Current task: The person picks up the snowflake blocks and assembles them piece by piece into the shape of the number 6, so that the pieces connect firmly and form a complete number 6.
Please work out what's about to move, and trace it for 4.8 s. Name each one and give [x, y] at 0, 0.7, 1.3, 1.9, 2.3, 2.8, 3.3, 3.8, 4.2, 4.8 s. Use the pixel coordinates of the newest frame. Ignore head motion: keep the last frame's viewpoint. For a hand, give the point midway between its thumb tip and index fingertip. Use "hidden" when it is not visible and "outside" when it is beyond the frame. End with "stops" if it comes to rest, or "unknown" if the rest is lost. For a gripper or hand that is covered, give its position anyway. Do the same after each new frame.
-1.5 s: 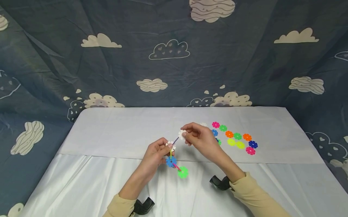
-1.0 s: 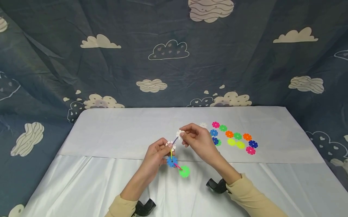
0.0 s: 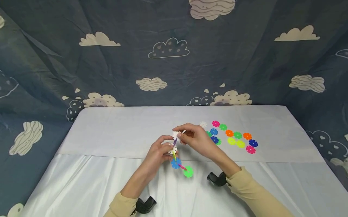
multicolored snowflake block chain: [175, 157] [173, 156] [172, 153] [173, 154] [174, 155] [176, 158] [176, 161] [175, 163] [169, 165] [166, 162]
light blue snowflake block: hidden [216, 153] [216, 153] [217, 154] [214, 152] [196, 138] [181, 133] [176, 136] [173, 140] [170, 138]
left hand: [179, 141] [172, 139] [170, 137] [169, 138] [171, 137] [174, 139] [177, 141] [176, 142] [174, 143] [171, 142]
right hand: [180, 134] [197, 134] [219, 153] [220, 154] [216, 152] [199, 137] [186, 132] [181, 135] [179, 139] [195, 136]

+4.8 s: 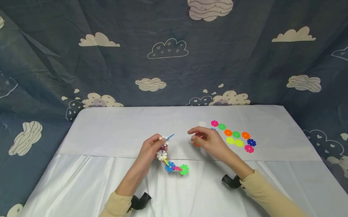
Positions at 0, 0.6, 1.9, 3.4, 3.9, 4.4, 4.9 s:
light blue snowflake block: [170, 137] [168, 137] [171, 139] [173, 141] [170, 145] [167, 148] [166, 147]
purple snowflake block: hidden [206, 143] [195, 137] [178, 136] [172, 139] [169, 140] [168, 140]
right hand: [194, 136] [209, 142] [199, 137] [181, 136] [182, 137] [206, 137] [219, 140]

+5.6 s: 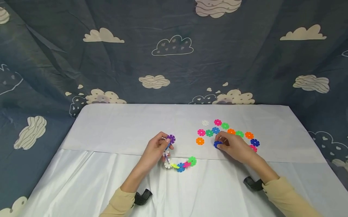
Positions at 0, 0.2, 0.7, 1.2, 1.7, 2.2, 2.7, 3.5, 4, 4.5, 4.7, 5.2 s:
dark blue snowflake block: [217, 144] [211, 142] [192, 139] [178, 137] [176, 140] [175, 142] [177, 139] [179, 141] [180, 142] [181, 142] stops
green snowflake block: [220, 142] [220, 142] [220, 142] [220, 142] [220, 142] [220, 142] [220, 143] [220, 144] [218, 141] [218, 143] [216, 144] [200, 141]
left hand: [175, 140] [174, 141] [174, 140] [174, 140] [175, 143] [177, 143] [176, 142] [177, 144] [179, 145] [181, 145] stops
right hand: [220, 144] [215, 142] [195, 139] [184, 138] [182, 141] [182, 142] [196, 141] [224, 145] [221, 141] [221, 143] [219, 143] [201, 140]

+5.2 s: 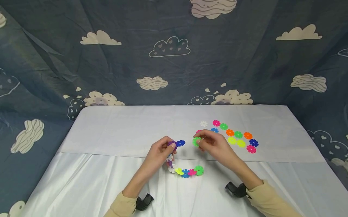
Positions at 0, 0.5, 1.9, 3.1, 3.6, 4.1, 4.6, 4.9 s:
multicolored snowflake block chain: [173, 169] [173, 170] [177, 175] [174, 172] [175, 172] [177, 173] stops
purple snowflake block: [172, 145] [172, 146] hidden [168, 157] stops
dark blue snowflake block: [181, 143] [181, 144] hidden [172, 149] hidden hidden hidden hidden
green snowflake block: [197, 142] [189, 143] [181, 144] [176, 143] stops
orange snowflake block: hidden hidden hidden [200, 143] [199, 142] [187, 142] [184, 142] [184, 142]
right hand: [200, 140] [192, 143] [187, 142] [203, 144] [202, 142] [192, 143] [190, 144] [189, 144]

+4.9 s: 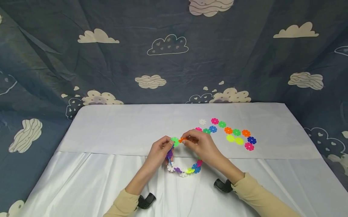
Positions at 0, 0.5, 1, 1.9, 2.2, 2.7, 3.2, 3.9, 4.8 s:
teal snowflake block: [207, 131] [207, 131] [207, 131] [206, 131] [207, 132] [202, 131] [190, 136] [187, 139] [188, 140]
right hand: [187, 142] [187, 142] [185, 143] [209, 131] [210, 132] [205, 132] [193, 136] [191, 137] [191, 141]

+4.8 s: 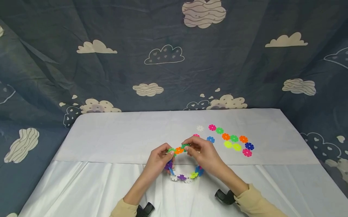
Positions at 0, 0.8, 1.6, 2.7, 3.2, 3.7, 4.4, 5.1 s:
multicolored snowflake block chain: [175, 177] [177, 182] [178, 182] [178, 182] [179, 182] [180, 183] [182, 183] [185, 184]
light blue snowflake block: [171, 172] [172, 177] [173, 179] [173, 178] [174, 178] [175, 179] [177, 179] [180, 181]
purple snowflake block: [169, 165] [167, 171] [166, 174] [166, 173] [167, 174] [168, 175] [170, 176] [172, 177]
dark blue snowflake block: hidden [165, 163] [165, 167] [164, 166] [165, 167] [166, 168] [167, 169] [168, 170]
green snowflake block: [172, 151] [168, 158] [164, 161] [164, 160] [164, 161] [164, 161] stops
orange snowflake block: [179, 150] [171, 151] [167, 155] stops
teal snowflake block: [185, 146] [175, 146] [171, 148] stops
light blue snowflake block: [210, 140] [210, 140] [210, 140] [210, 141] [205, 141] [190, 143] [178, 146] [175, 148]
left hand: [180, 153] [178, 147] [175, 149] stops
right hand: [188, 147] [180, 142] [210, 135] [213, 140] [210, 139] [194, 142] [184, 147] [181, 149]

